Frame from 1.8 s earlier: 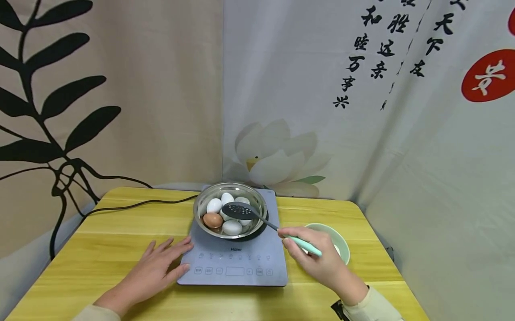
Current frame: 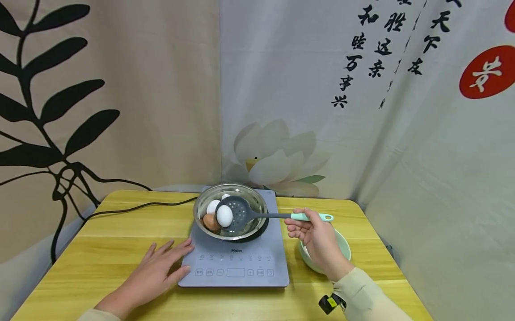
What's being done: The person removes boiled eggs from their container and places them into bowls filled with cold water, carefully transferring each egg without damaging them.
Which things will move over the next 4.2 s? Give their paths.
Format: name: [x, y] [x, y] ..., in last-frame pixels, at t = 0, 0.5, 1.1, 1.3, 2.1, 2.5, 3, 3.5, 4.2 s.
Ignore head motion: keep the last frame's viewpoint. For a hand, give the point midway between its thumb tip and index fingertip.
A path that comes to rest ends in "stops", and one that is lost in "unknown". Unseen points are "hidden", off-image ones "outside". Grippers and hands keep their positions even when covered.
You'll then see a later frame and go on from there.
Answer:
slotted spoon with mint handle: [272, 215] [327, 215] [387, 248] [386, 250] [378, 248] [377, 238] [279, 209] [242, 222] [254, 233]
white egg: [224, 216] [278, 207] [328, 232] [331, 235] [321, 245] stops
brown egg: [211, 222] [211, 222] [211, 222] [211, 222] [211, 222] [211, 222] [211, 222] [211, 222] [225, 230]
right hand: [294, 210] [351, 212] [408, 248] [405, 248] [393, 245] [390, 243] [294, 217] [245, 233] [262, 248]

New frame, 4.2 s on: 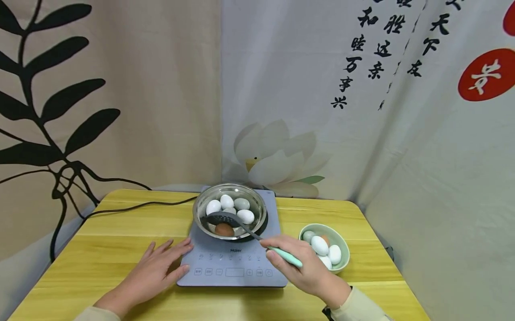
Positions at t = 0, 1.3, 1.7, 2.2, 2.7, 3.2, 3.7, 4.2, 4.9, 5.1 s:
slotted spoon with mint handle: [253, 234] [278, 213] [348, 226] [379, 250] [374, 253] [372, 253] [374, 246] [305, 216] [270, 222] [270, 226]
brown egg: [224, 230] [232, 214] [297, 217] [330, 237] [331, 239] [331, 239] [335, 239] stops
right hand: [260, 249] [303, 210] [369, 225] [397, 252] [388, 256] [385, 257] [379, 259] [312, 234] [274, 239] [274, 241]

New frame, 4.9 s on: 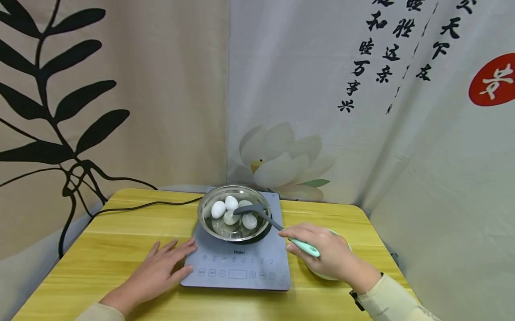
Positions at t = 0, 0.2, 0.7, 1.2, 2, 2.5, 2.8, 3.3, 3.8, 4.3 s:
slotted spoon with mint handle: [274, 225] [274, 228] [261, 232] [265, 219] [348, 223] [381, 236] [378, 228] [326, 216] [259, 220] [259, 231]
white egg: [249, 221] [250, 225] [231, 232] [223, 228] [294, 216] [329, 230] [316, 242] stops
grey-green egg: [231, 218] [231, 218] [231, 218] [231, 218] [231, 218] [231, 218] [231, 218] [231, 218] [231, 218] [226, 230]
right hand: [278, 241] [279, 244] [270, 242] [283, 212] [368, 218] [397, 235] [389, 231] [342, 222] [263, 232] [268, 242]

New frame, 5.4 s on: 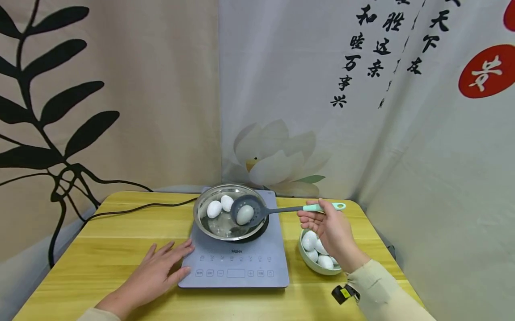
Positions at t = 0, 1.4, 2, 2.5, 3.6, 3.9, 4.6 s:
slotted spoon with mint handle: [286, 210] [367, 226] [288, 205] [234, 209] [259, 231] [263, 219] [336, 210]
grey-green egg: [245, 214] [319, 229] stops
white egg: [214, 210] [214, 210] [214, 210] [214, 210] [227, 230] [222, 229] [288, 207]
right hand: [306, 202] [373, 231] [294, 213] [232, 221] [272, 240] [282, 214] [357, 207]

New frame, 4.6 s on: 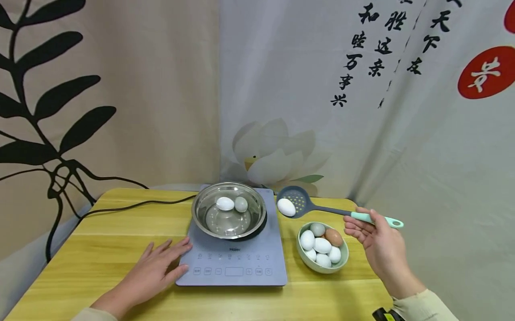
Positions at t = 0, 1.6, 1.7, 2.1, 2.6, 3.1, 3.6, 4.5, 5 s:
slotted spoon with mint handle: [335, 210] [298, 207] [286, 207] [242, 208] [246, 232] [255, 227] [260, 216] [392, 237] [392, 259]
white egg: [286, 207] [321, 256] stops
white egg: [225, 203] [225, 203] [225, 203] [225, 203] [216, 228] [218, 227] [212, 222] [329, 223] [336, 246]
right hand: [356, 208] [317, 219] unknown

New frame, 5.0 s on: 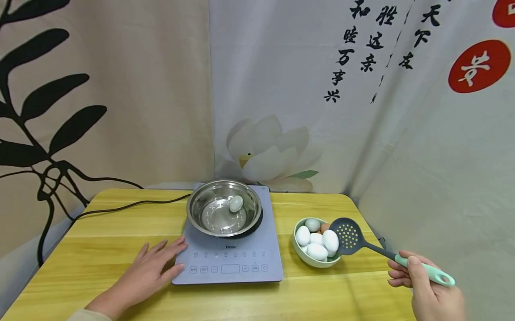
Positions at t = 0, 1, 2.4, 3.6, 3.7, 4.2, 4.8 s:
slotted spoon with mint handle: [385, 252] [372, 231] [253, 226] [280, 202] [299, 201] [371, 224] [367, 231]
grey-green egg: [236, 204] [236, 204] [228, 225] [238, 204] [253, 199] [321, 212] [322, 219]
right hand: [397, 251] [382, 239] [260, 243] [304, 195] [321, 195] [390, 222] [382, 234]

